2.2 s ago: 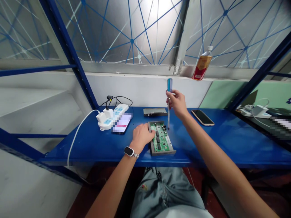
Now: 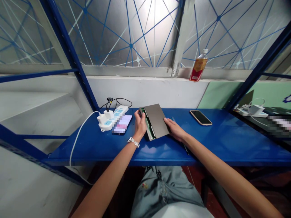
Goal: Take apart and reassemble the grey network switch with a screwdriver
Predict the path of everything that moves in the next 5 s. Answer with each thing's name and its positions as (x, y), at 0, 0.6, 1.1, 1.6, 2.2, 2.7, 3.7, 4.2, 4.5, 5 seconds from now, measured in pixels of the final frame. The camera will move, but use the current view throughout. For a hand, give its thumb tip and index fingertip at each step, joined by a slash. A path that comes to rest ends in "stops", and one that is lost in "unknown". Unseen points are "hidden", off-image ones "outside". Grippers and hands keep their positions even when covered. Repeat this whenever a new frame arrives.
blue-handled screwdriver: (183, 140) (183, 140) (183, 140) (183, 140) (183, 140) (183, 140) (183, 140) (183, 140) (180, 132) (190, 109)
grey switch base with green circuit board: (149, 125) (151, 125) (153, 123) (167, 111) (167, 112) (164, 112) (152, 120) (155, 120) stops
grey metal switch cover: (157, 121) (156, 121) (155, 122) (167, 111) (166, 112) (163, 112) (152, 125) (158, 125) stops
left hand: (143, 113)/(141, 111) (143, 113)/(142, 111) (144, 113)/(142, 111) (139, 120)/(140, 120) (133, 124)/(134, 125) (141, 124)/(142, 125) (145, 114)/(143, 114) (147, 115)/(146, 116) (155, 114)/(153, 116) (157, 113)/(155, 115)
right hand: (164, 118)/(163, 123) (162, 119)/(163, 125) (161, 120)/(163, 126) (175, 112)/(176, 116) (174, 114)/(174, 116) (170, 116)/(171, 114) (158, 127)/(154, 121) (171, 123)/(170, 117) (176, 128)/(181, 130) (184, 111)/(183, 112)

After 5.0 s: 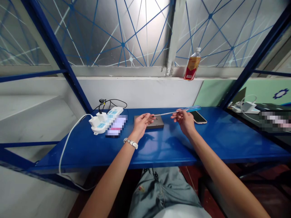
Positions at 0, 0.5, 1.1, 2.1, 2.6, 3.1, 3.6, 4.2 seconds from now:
blue-handled screwdriver: (179, 111) (179, 113) (182, 107) (179, 110) (176, 100) (156, 107) stops
left hand: (151, 114)/(150, 116) (152, 114)/(151, 116) (156, 116)/(155, 118) (148, 114)/(149, 114) (158, 121)/(157, 121) (156, 123)/(158, 123) (160, 121)/(159, 121) (159, 121)/(161, 120)
right hand: (178, 111)/(178, 112) (178, 111)/(177, 113) (181, 105)/(179, 108) (177, 107)/(176, 109) (170, 100)/(171, 103) (156, 105)/(159, 108) (157, 109)/(157, 110) (157, 112)/(155, 111)

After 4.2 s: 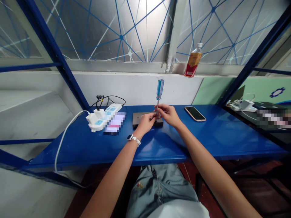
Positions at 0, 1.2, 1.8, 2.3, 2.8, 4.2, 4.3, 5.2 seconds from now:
blue-handled screwdriver: (158, 101) (158, 100) (158, 101) (159, 101) (159, 100) (166, 120) (166, 109) (157, 95)
grey switch base with green circuit board: (148, 119) (148, 119) (148, 119) (148, 119) (148, 119) (148, 127) stops
grey metal switch cover: (153, 125) (153, 125) (153, 125) (153, 125) (153, 125) (148, 138) (150, 140) (150, 140)
left hand: (159, 118)/(160, 118) (158, 117)/(158, 118) (160, 116)/(157, 118) (158, 117)/(159, 118) (158, 117)/(159, 118) (153, 115)/(153, 114) (151, 115)/(152, 114) (155, 113)/(156, 112)
right hand: (157, 109)/(155, 108) (156, 109)/(155, 107) (156, 108)/(155, 108) (157, 102)/(154, 99) (156, 98)/(157, 101) (163, 110)/(164, 106) (163, 100)/(165, 98) (154, 94)/(156, 88)

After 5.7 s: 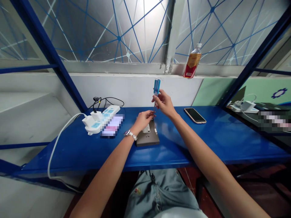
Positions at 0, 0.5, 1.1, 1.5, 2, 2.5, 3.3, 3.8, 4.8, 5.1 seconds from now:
right hand: (153, 96)/(153, 92) (151, 97)/(158, 100) (153, 97)/(155, 97) (153, 98)/(155, 96) (152, 99)/(155, 98) (151, 106)/(154, 106) (152, 107)/(152, 106) stops

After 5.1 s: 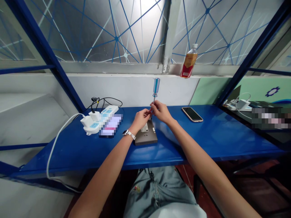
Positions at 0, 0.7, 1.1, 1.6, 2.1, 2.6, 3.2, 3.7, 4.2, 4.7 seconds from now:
blue-handled screwdriver: (155, 97) (167, 104) (173, 111) (173, 123) (169, 125) (168, 126) (168, 126) (168, 126) (168, 126) hidden
grey switch base with green circuit board: (146, 130) (146, 130) (146, 130) (146, 130) (148, 129) (148, 128) (150, 124) (150, 127) (150, 126) (148, 132)
grey metal switch cover: (146, 142) (146, 142) (146, 142) (146, 142) (150, 141) (151, 140) (150, 121) (152, 125) (166, 103) (140, 107)
left hand: (151, 114)/(152, 115) (147, 115)/(147, 115) (132, 118)/(135, 119) (125, 120)/(127, 120) (140, 121)/(137, 118) (140, 119)/(138, 128) (134, 112)/(138, 123) (145, 119)/(146, 120) (143, 119)/(144, 121) (142, 126)/(138, 118)
right hand: (151, 105)/(151, 107) (161, 102)/(164, 106) (168, 110)/(170, 111) (170, 123)/(170, 124) (170, 126)/(172, 127) (151, 126)/(153, 124) (158, 126)/(159, 121) (158, 119)/(157, 119) (167, 100)/(170, 100) (146, 110)/(140, 107)

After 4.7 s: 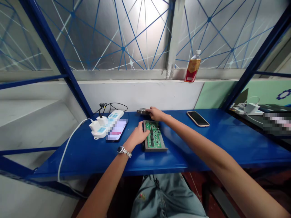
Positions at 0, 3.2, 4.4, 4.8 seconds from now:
left hand: (148, 130)/(144, 122) (156, 122)/(158, 121) stops
right hand: (151, 115)/(145, 111) (160, 97)/(155, 100) (155, 104)/(158, 103) (155, 105)/(155, 105)

